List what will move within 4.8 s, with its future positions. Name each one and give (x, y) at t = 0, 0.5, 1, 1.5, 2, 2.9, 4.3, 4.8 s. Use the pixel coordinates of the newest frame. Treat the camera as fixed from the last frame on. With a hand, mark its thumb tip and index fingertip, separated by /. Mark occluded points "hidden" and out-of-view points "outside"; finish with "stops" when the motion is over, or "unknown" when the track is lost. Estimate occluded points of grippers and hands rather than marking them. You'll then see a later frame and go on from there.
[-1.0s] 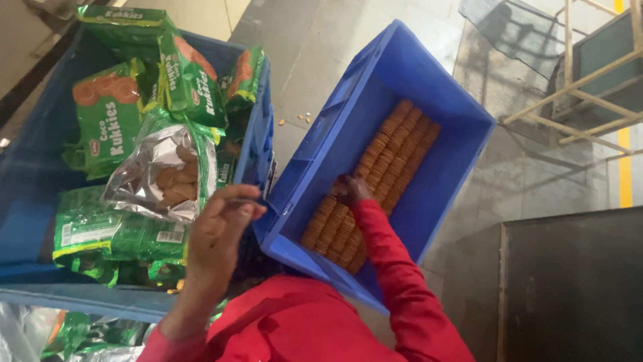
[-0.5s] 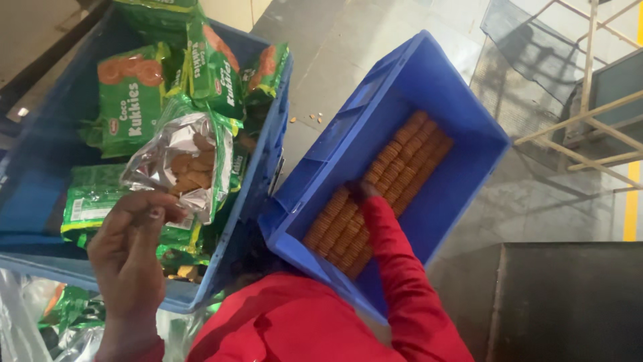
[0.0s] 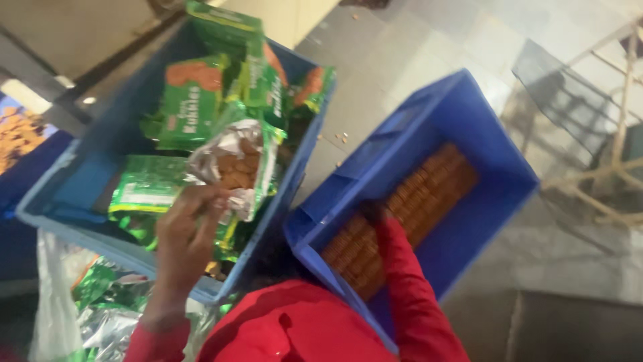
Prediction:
opened green foil cookie packet: (236, 163) (236, 163) (246, 152) (231, 165) (251, 159) (265, 157) stops
small stack of round cookies: hidden hidden hidden hidden (254, 143) (296, 157) (256, 197) (280, 196)
left hand: (218, 204)/(223, 196) (204, 175)/(179, 159) (217, 178)/(198, 155) (190, 169)/(165, 152) (250, 180)/(255, 172) (248, 163)/(247, 154) (244, 179)/(265, 179) (257, 181)/(281, 181)
right hand: (357, 206)/(359, 201) (375, 167)/(374, 162) (249, 174)/(241, 166) (254, 173)/(249, 163) (257, 145)/(249, 125) (304, 159)/(292, 140) (263, 210)/(254, 202) (290, 189)/(286, 179)

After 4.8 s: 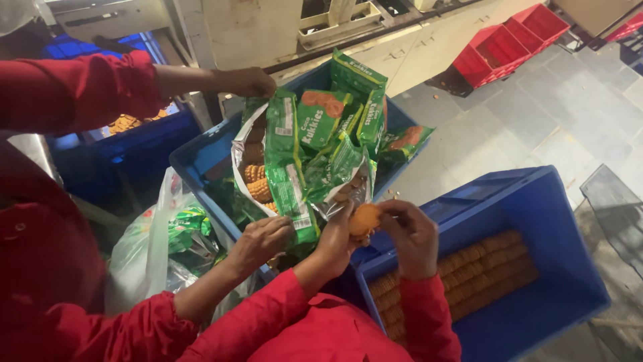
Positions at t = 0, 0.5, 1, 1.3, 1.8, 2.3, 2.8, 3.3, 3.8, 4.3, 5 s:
opened green foil cookie packet: (342, 181) (342, 181) (342, 181) (342, 181) (342, 181) (342, 181) (364, 182) (359, 152) (358, 128) (364, 103) (380, 88)
small stack of round cookies: (365, 221) (365, 228) (411, 260) (492, 263) (434, 272) hidden hidden hidden hidden hidden hidden
left hand: (346, 202)/(365, 209) (358, 211)/(367, 215) (386, 246)/(390, 251) (376, 239)/(376, 234) (367, 242)/(369, 237) (363, 233)/(366, 223) (369, 213)/(368, 205) (316, 138)/(326, 137) (305, 133)/(295, 124) (215, 213)/(218, 209) (192, 239)/(195, 240)
right hand: (381, 217)/(380, 208) (372, 241)/(371, 223) (415, 270)/(424, 250) (492, 271)/(507, 263) (425, 259)/(435, 256) (421, 264)/(426, 258) (441, 235)/(446, 228) (386, 178)/(401, 150) (400, 129)/(401, 122) (394, 113)/(393, 111) (397, 122)/(401, 104)

